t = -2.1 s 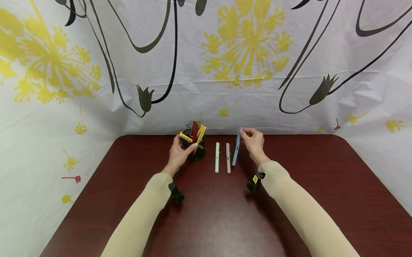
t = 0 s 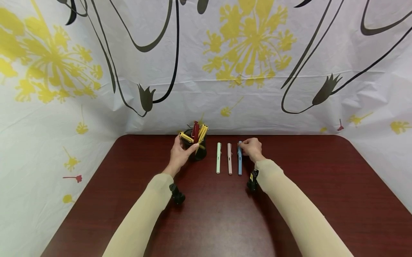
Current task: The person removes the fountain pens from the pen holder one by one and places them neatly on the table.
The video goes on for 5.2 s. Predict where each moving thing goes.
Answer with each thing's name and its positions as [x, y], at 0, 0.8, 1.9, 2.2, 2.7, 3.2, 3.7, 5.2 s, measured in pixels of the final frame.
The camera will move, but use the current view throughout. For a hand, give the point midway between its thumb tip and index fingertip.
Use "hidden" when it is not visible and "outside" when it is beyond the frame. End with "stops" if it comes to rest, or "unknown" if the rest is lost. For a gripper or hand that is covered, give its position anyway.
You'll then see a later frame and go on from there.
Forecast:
right hand: [243, 145] [242, 147] [244, 147] [244, 148] [246, 146] [246, 142] [235, 128] [192, 134]

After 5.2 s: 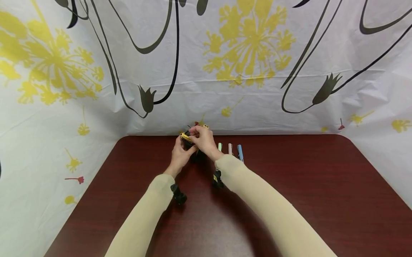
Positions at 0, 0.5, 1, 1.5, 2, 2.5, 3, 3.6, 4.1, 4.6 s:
yellow fountain pen: [188, 138] [186, 137] [185, 137] [185, 137] [186, 138] [185, 137] [192, 136] [198, 126] [213, 122] [227, 130]
right hand: [192, 134] [190, 136] [188, 137] [188, 137] [188, 137] [187, 137] [192, 130] [205, 115] [223, 111] [238, 117]

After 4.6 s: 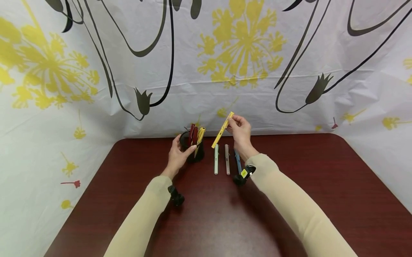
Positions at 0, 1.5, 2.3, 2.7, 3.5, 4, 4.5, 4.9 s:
yellow fountain pen: [223, 130] [249, 157] [251, 160] [250, 160] stops
right hand: [233, 118] [253, 144] [253, 148] [252, 149] stops

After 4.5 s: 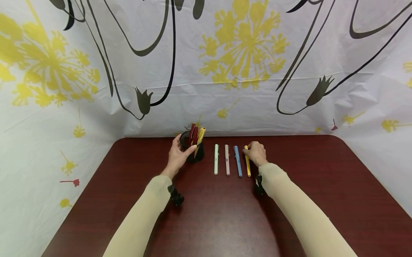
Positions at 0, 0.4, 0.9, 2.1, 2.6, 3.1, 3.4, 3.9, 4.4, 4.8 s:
right hand: [249, 149] [249, 149] [249, 148] [211, 130] [208, 131] [206, 131] [206, 131] [205, 131] [207, 128] [210, 126]

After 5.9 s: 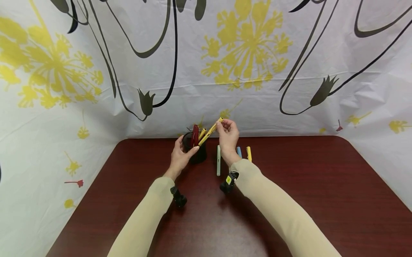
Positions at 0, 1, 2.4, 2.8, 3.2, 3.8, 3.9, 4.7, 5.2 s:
yellow fountain pen: [210, 131] [228, 131] [255, 148] [259, 153] [260, 157] [260, 159] stops
right hand: [223, 121] [243, 120] [263, 133] [264, 138] [263, 141] [262, 144] [263, 144] [261, 147] [261, 147]

